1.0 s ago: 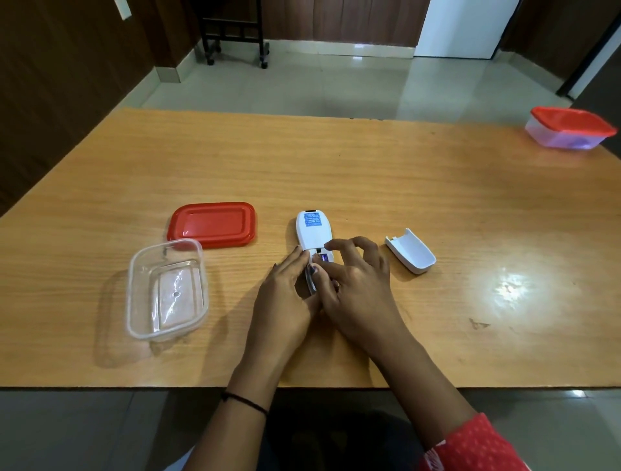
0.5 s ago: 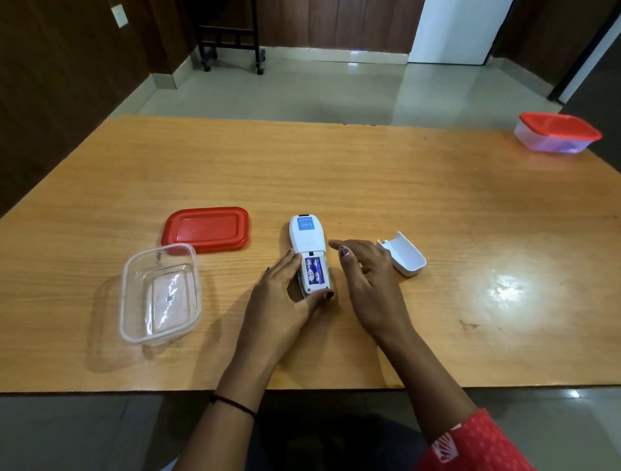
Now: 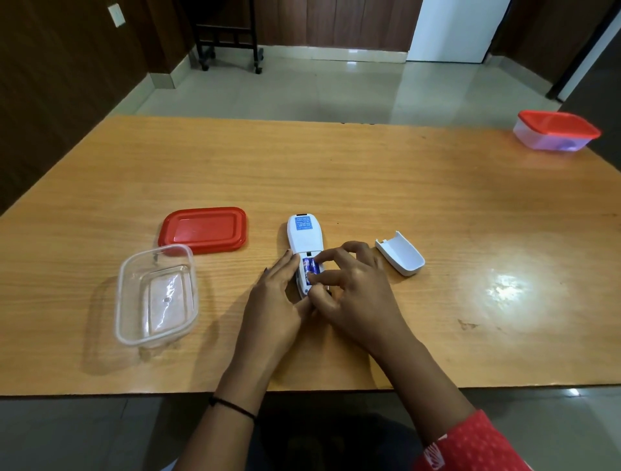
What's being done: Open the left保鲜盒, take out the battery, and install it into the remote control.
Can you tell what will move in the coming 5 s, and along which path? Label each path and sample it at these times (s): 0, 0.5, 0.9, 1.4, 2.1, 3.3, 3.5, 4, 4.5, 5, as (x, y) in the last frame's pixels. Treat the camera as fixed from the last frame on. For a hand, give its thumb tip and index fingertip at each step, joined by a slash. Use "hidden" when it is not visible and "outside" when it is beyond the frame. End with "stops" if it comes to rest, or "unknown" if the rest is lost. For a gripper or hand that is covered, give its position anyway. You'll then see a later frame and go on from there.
white remote control: (308, 253) (308, 253) (308, 255) (306, 249) (305, 251) (298, 245) (299, 239) (294, 238) (338, 233) (359, 228)
white battery cover: (401, 254) (401, 254) (394, 240) (340, 252) (318, 266) (322, 271) (322, 263) (311, 266) (354, 251) hidden
left hand: (313, 292)/(298, 245) (325, 290)/(299, 245) (282, 265)/(279, 234) (310, 272)/(292, 235) (299, 254)/(316, 242) (299, 246)/(311, 235) (304, 247)/(310, 232) (294, 245)/(308, 234) (335, 256)/(330, 228) (345, 235)/(357, 227)
right hand: (316, 281)/(307, 284) (356, 249)/(348, 236) (383, 241)/(380, 254) (331, 246)/(323, 238) (327, 256)/(317, 241) (309, 276)/(303, 270) (307, 266)/(302, 264) (305, 279)/(299, 265) (342, 258)/(338, 252) (358, 251)/(369, 229)

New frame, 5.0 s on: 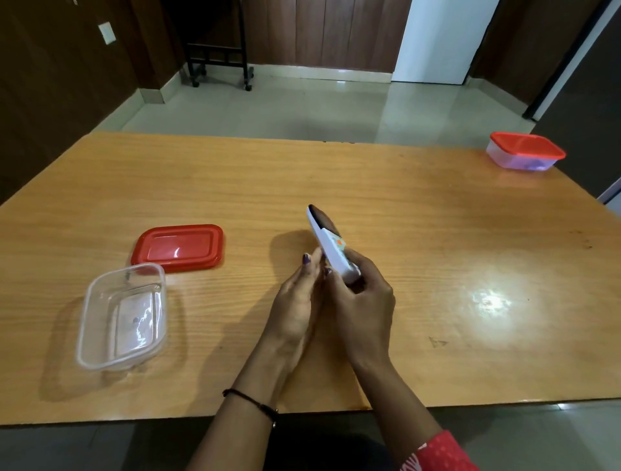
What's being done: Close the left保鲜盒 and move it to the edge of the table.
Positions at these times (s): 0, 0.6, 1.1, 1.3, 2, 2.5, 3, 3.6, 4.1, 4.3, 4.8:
red plastic lid: (178, 247) (178, 247) (181, 246) (182, 242) (130, 317) (140, 325) (179, 302) (212, 315) outside outside outside
clear plastic container: (123, 318) (123, 318) (123, 318) (123, 318) (139, 333) (146, 340) (185, 315) (223, 323) outside outside outside
left hand: (316, 255)/(330, 246) (267, 261)/(280, 241) (70, 297)/(77, 256) (75, 299)/(68, 263) (93, 308)/(85, 284) (103, 312)/(102, 290) (135, 273)/(140, 262) (155, 257)/(188, 271) outside outside outside
right hand: (330, 269)/(341, 248) (291, 279)/(304, 243) (175, 256)/(207, 210) (184, 255)/(209, 217) (104, 378)/(102, 343) (174, 321)/(187, 290) (242, 277)/(216, 294) (284, 252)/(270, 297) (60, 358)/(60, 372) outside outside

